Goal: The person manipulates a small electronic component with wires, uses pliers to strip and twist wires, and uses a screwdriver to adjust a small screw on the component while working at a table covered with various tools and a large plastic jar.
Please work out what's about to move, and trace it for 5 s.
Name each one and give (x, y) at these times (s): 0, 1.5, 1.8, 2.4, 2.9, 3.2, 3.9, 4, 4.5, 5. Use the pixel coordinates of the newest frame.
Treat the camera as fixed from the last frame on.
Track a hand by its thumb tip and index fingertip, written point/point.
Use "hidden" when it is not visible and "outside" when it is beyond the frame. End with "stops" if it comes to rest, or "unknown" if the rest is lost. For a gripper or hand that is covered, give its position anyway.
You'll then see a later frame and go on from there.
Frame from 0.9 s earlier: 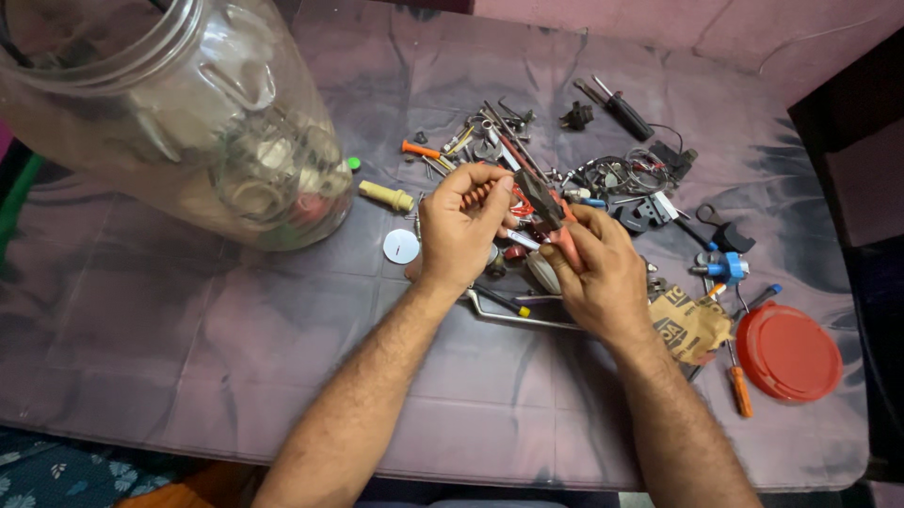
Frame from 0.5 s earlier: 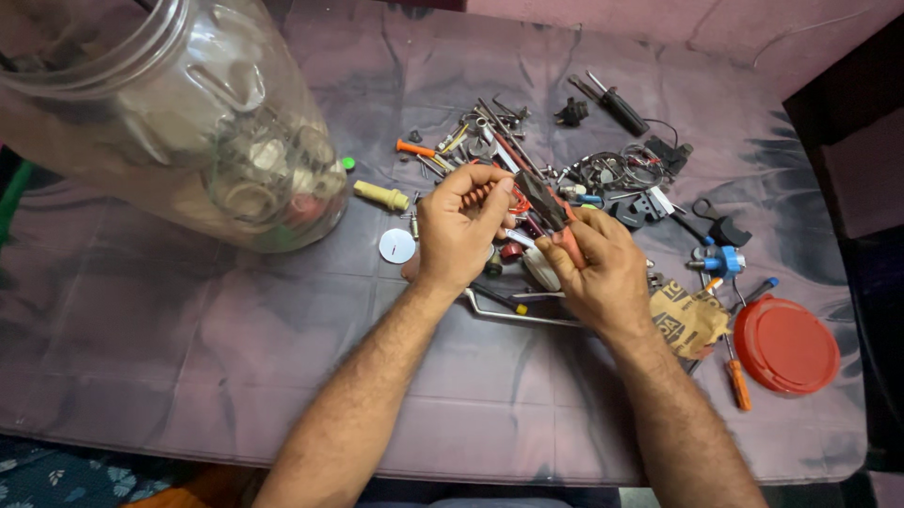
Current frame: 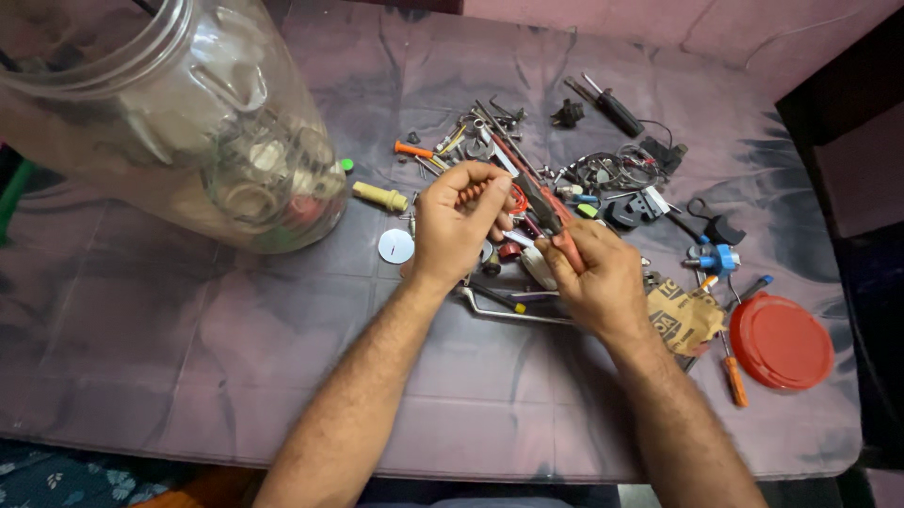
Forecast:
pliers with orange-red handles: (552, 222) (551, 222) (555, 225) (561, 231) (565, 230) (564, 233) (567, 227) (574, 225) (566, 224) (581, 221)
small orange coiled wire component: (473, 190) (476, 194) (499, 205) (510, 207) (514, 206) (514, 212) (515, 204) (515, 203) (508, 200) (508, 196)
left hand: (502, 185)/(508, 181) (503, 186)/(510, 184) (500, 184)/(506, 190) (506, 192)/(513, 197) (506, 191)/(514, 199) (511, 198)/(520, 204) (508, 192)/(517, 201) (507, 190)/(517, 198) (510, 191)/(524, 197) (526, 208)/(535, 193)
right hand: (545, 243)/(557, 242) (543, 243)/(548, 229) (542, 245)/(547, 225) (543, 254)/(540, 232) (552, 251)/(554, 234) (547, 259)/(543, 233) (550, 246)/(545, 227) (556, 242)/(552, 223) (556, 246)/(558, 229) (564, 239)/(568, 237)

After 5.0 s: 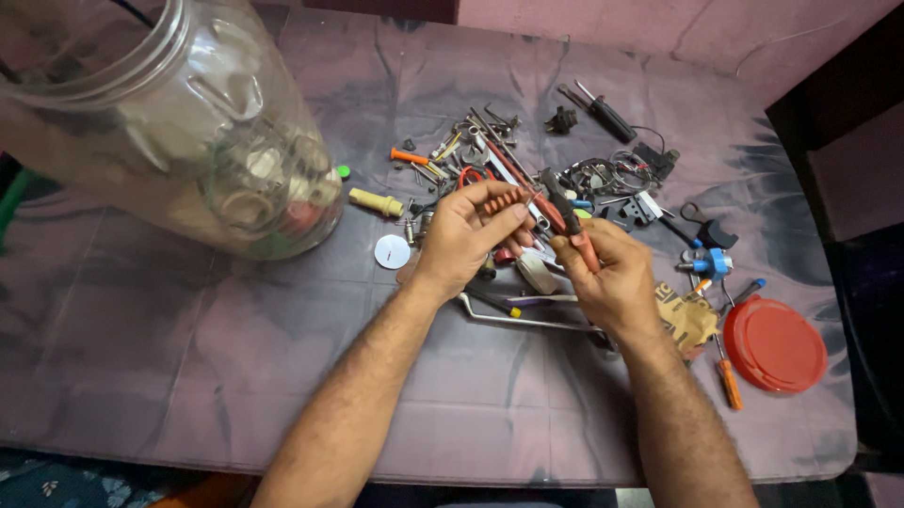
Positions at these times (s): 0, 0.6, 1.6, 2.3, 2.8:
small orange coiled wire component: (501, 200) (500, 201) (499, 225) (513, 210) (514, 208)
left hand: (519, 212)/(528, 197) (515, 206)/(526, 194) (499, 201)/(514, 208) (507, 206)/(517, 201) (502, 199)/(513, 196)
right hand: (557, 242)/(561, 240) (549, 246)/(556, 258) (558, 255)/(571, 255) (559, 246)/(573, 245) (563, 247)/(564, 227)

